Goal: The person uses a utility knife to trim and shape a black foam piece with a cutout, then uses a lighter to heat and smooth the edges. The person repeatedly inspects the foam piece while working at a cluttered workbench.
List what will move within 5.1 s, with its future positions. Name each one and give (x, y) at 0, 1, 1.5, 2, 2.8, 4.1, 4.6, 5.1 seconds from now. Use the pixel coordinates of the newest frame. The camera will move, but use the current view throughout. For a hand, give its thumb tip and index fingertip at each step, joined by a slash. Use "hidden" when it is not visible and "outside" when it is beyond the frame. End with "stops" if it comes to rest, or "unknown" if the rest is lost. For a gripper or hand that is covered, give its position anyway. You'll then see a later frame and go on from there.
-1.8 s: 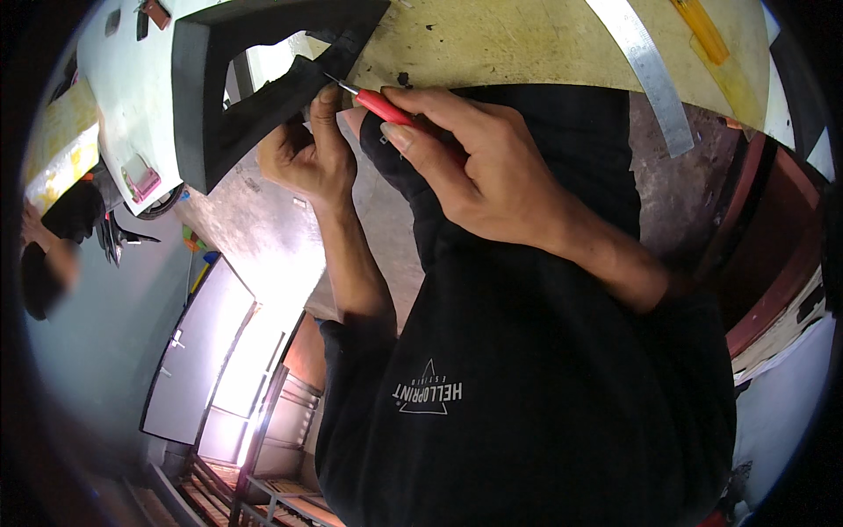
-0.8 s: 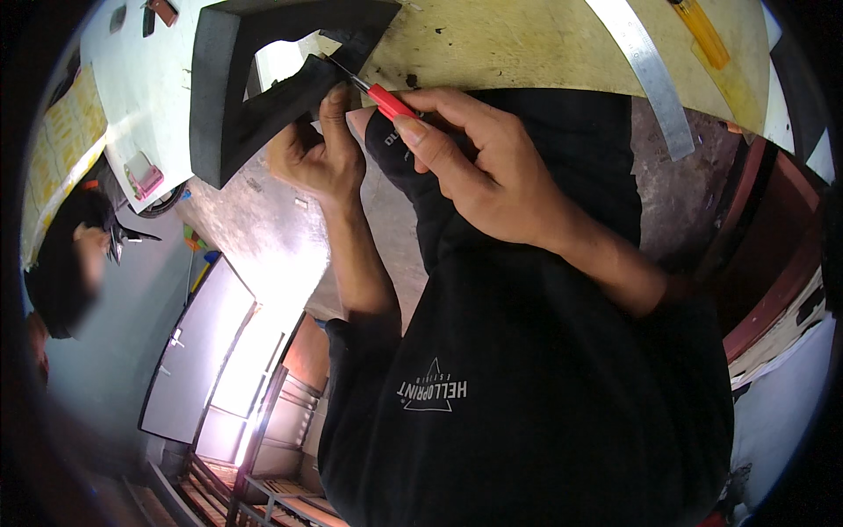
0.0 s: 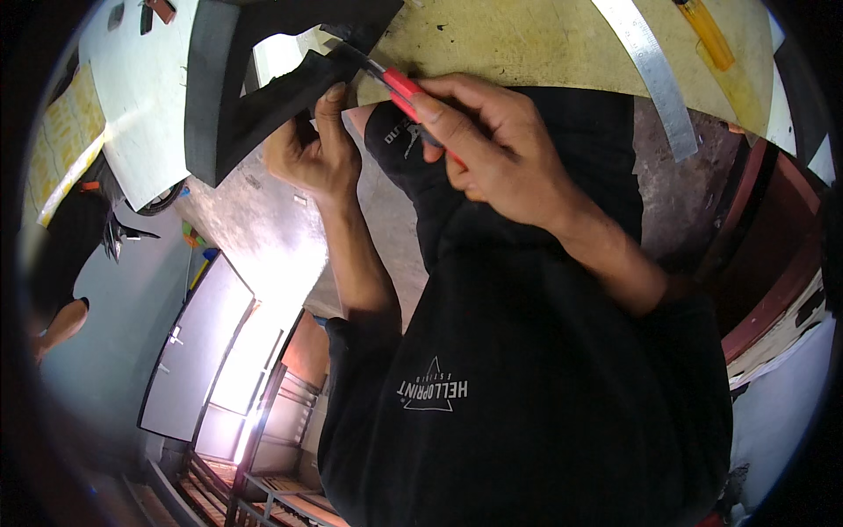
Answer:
black foam piece with cutout: (270, 69) (272, 65) (274, 62) (276, 65) (277, 58) (276, 55) (277, 57) (283, 56)
red utility knife: (402, 90) (396, 98) (408, 90) (407, 115) (403, 103) (439, 101) (412, 109) (404, 99)
right hand: (421, 117)/(406, 114) (417, 125)/(400, 114) (429, 121)/(417, 104) (422, 141)/(418, 99) (422, 131)/(421, 87) (441, 128)/(438, 75) (423, 134)/(421, 88) (423, 131)/(420, 82)

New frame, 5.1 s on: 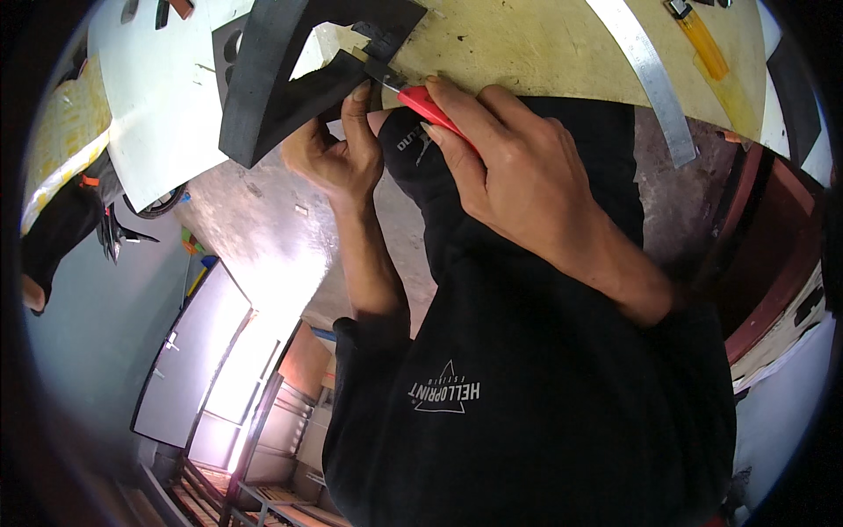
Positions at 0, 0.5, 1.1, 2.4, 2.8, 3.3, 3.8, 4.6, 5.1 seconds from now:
black foam piece with cutout: (306, 58) (306, 52) (306, 55) (290, 28) (418, 34) (514, 114) (545, 157) (446, 80) (365, 11)
red utility knife: (424, 105) (424, 100) (427, 109) (577, 153) (598, 131) (637, 215) (686, 195) (666, 137) (673, 49)
left hand: (355, 84)/(337, 71) (355, 83)/(338, 71) (353, 86)/(338, 72) (345, 95)/(343, 86) (369, 155)/(394, 115) (348, 282)/(463, 124) (488, 346)/(522, 119) (463, 286)/(492, 120) (361, 86)/(420, 23)
right hand: (441, 136)/(440, 90) (443, 131)/(444, 85) (440, 135)/(439, 90) (540, 160)/(571, 108) (514, 184)/(525, 108) (555, 260)/(563, 198) (636, 244)/(629, 195) (595, 194)/(588, 141) (591, 80)/(590, 20)

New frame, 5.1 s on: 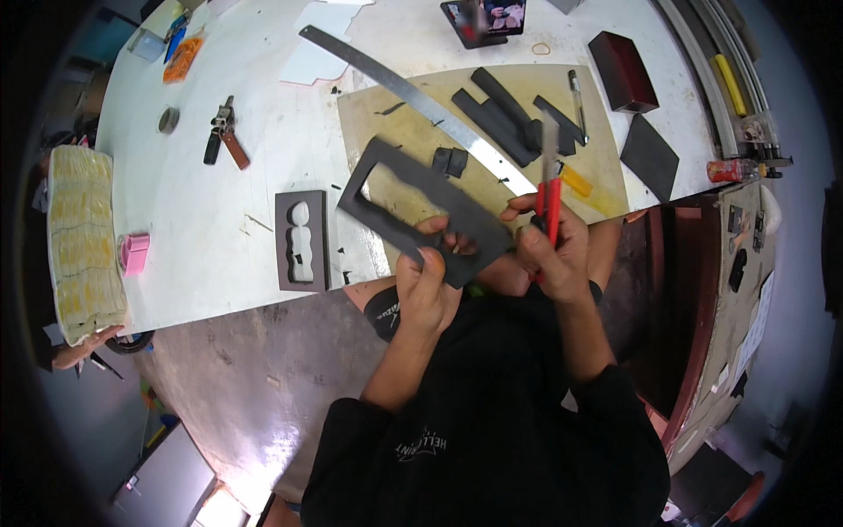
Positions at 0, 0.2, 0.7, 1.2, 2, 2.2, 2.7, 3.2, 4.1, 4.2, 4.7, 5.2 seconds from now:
black foam piece with cutout: (421, 211) (440, 204) (489, 250) (446, 243) (451, 240) (467, 237) (454, 234) (493, 260) (437, 247) (437, 247) (450, 264) (491, 282)
red utility knife: (548, 204) (543, 200) (613, 187) (578, 193) (536, 205) (552, 195) (570, 182) (565, 152) (527, 210) stops
yellow lighter: (574, 179) (574, 179) (574, 179) (574, 179) (574, 179) (574, 179) (574, 179) (571, 177) (565, 173) (564, 173) (569, 205) (495, 238)
left hand: (426, 250)/(444, 218) (421, 244)/(455, 209) (503, 278)/(481, 249) (487, 272)/(458, 248) (450, 266)/(462, 245) (473, 272)/(476, 248) (486, 264)/(454, 234) (456, 274)/(428, 230) (407, 269)/(381, 239) (406, 267)/(380, 237) (399, 263)/(403, 230) (441, 269)/(442, 239)
right hand: (520, 231)/(515, 204) (509, 235)/(505, 205) (568, 236)/(556, 193) (553, 213)/(532, 194) (527, 251)/(501, 212) (544, 254)/(514, 209) (531, 220)/(521, 189) (530, 199)/(507, 173) (530, 189)/(543, 158) (552, 178)/(563, 149) (572, 196)/(554, 184) (509, 237)/(488, 241)

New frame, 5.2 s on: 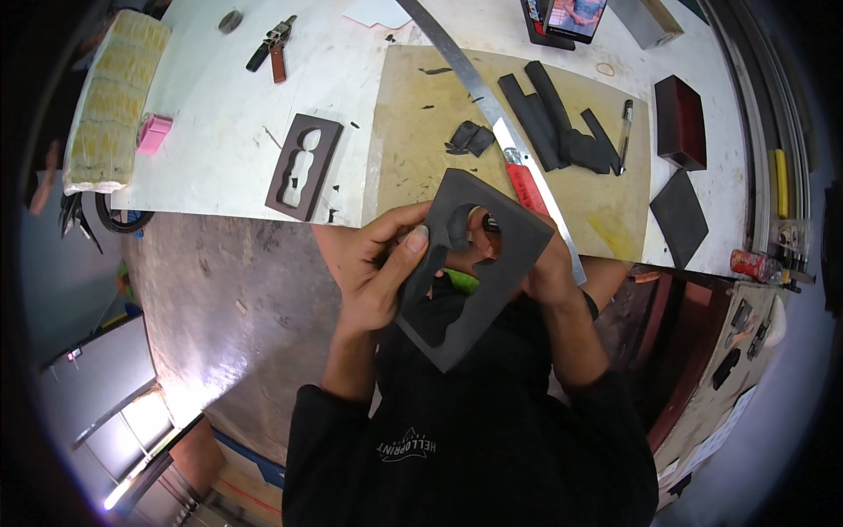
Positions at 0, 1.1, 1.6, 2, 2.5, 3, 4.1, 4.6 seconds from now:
black foam piece with cutout: (468, 267) (455, 285) (456, 289) (456, 283) (457, 284) (451, 285) (451, 219) (458, 206)
yellow lighter: (490, 224) (485, 268) (485, 270) (491, 268) (484, 265) (476, 269) (552, 237) (544, 252)
left hand: (420, 232)/(435, 204) (435, 261)/(450, 226) (437, 257)/(451, 227) (432, 253)/(448, 225) (435, 253)/(450, 222) (432, 254)/(447, 225) (430, 231)/(383, 149) (437, 235)/(388, 165)
right hand: (504, 228)/(482, 225) (505, 239)/(461, 260) (498, 236)/(459, 261) (506, 237)/(470, 261) (505, 234)/(460, 256) (492, 246)/(452, 257) (581, 211)/(533, 235) (572, 232)/(522, 258)

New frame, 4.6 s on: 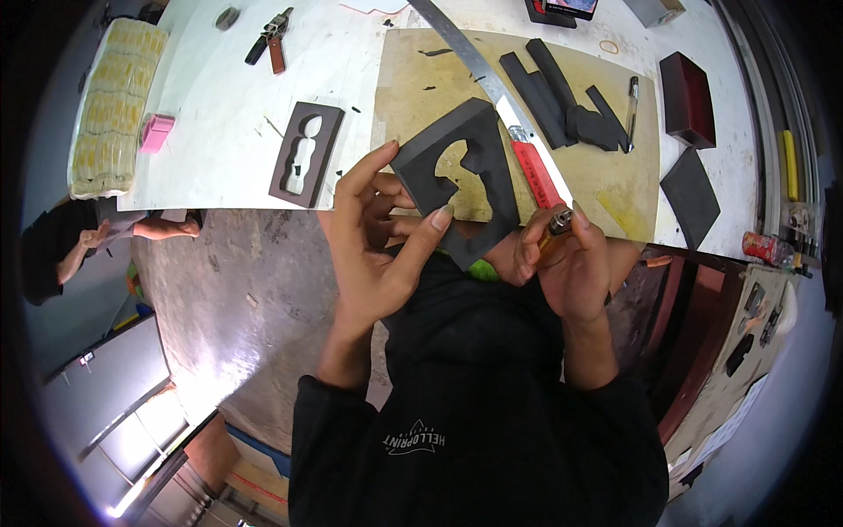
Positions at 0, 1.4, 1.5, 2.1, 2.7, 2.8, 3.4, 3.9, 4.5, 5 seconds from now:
black foam piece with cutout: (461, 182) (461, 165) (461, 162) (475, 156) (478, 154) (477, 154) (484, 153) (487, 157) (472, 155) (503, 184)
yellow lighter: (553, 229) (509, 259) (500, 255) (457, 246) (467, 229) (463, 231) (468, 230) (471, 231) (559, 241) (615, 218)
left hand: (441, 213)/(388, 143) (411, 202)/(389, 159) (414, 205)/(394, 161) (419, 219)/(408, 191) (427, 214)/(415, 183) (425, 215)/(414, 183) (429, 214)/(413, 178) (431, 215)/(415, 180) (425, 213)/(410, 178) (438, 211)/(411, 151)
right hand: (581, 208)/(530, 236) (528, 216)/(484, 267) (519, 213)/(479, 265) (457, 197)/(439, 249) (477, 182)/(444, 236) (471, 184)/(439, 238) (474, 182)/(445, 237) (476, 184)/(450, 231) (567, 233)/(530, 223) (565, 202)/(578, 172)

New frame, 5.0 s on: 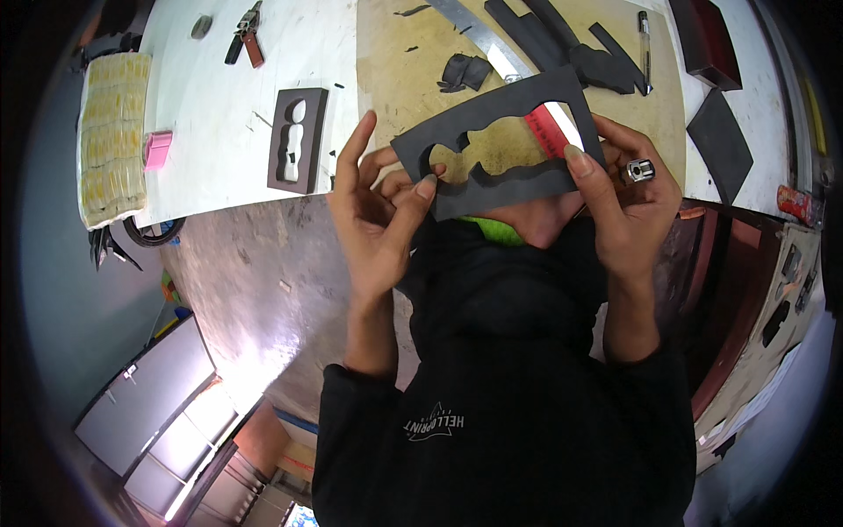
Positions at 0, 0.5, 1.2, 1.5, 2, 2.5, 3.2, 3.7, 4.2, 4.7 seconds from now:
black foam piece with cutout: (498, 142) (504, 164) (508, 182) (487, 156) (464, 143) (464, 144) (456, 149) (450, 125) (487, 137) (510, 157)
yellow lighter: (636, 173) (629, 176) (620, 148) (578, 157) (550, 178) (559, 172) (590, 179) (568, 198) (534, 208) (505, 216)
left hand: (430, 182)/(392, 121) (420, 172)/(418, 164) (458, 214)/(443, 197) (468, 210)/(456, 194) (483, 210)/(460, 174) (444, 184)/(452, 184) (448, 217)/(440, 192) (444, 204)/(436, 157) (432, 199)/(454, 161) (446, 206)/(448, 159)
right hand: (573, 156)/(587, 120) (563, 165)/(572, 125) (560, 143)/(564, 115) (539, 158)/(543, 132) (513, 189)/(515, 164) (520, 182)/(521, 159) (547, 182)/(552, 169) (580, 191)/(545, 176) (533, 179)/(499, 211) (505, 184)/(474, 205)

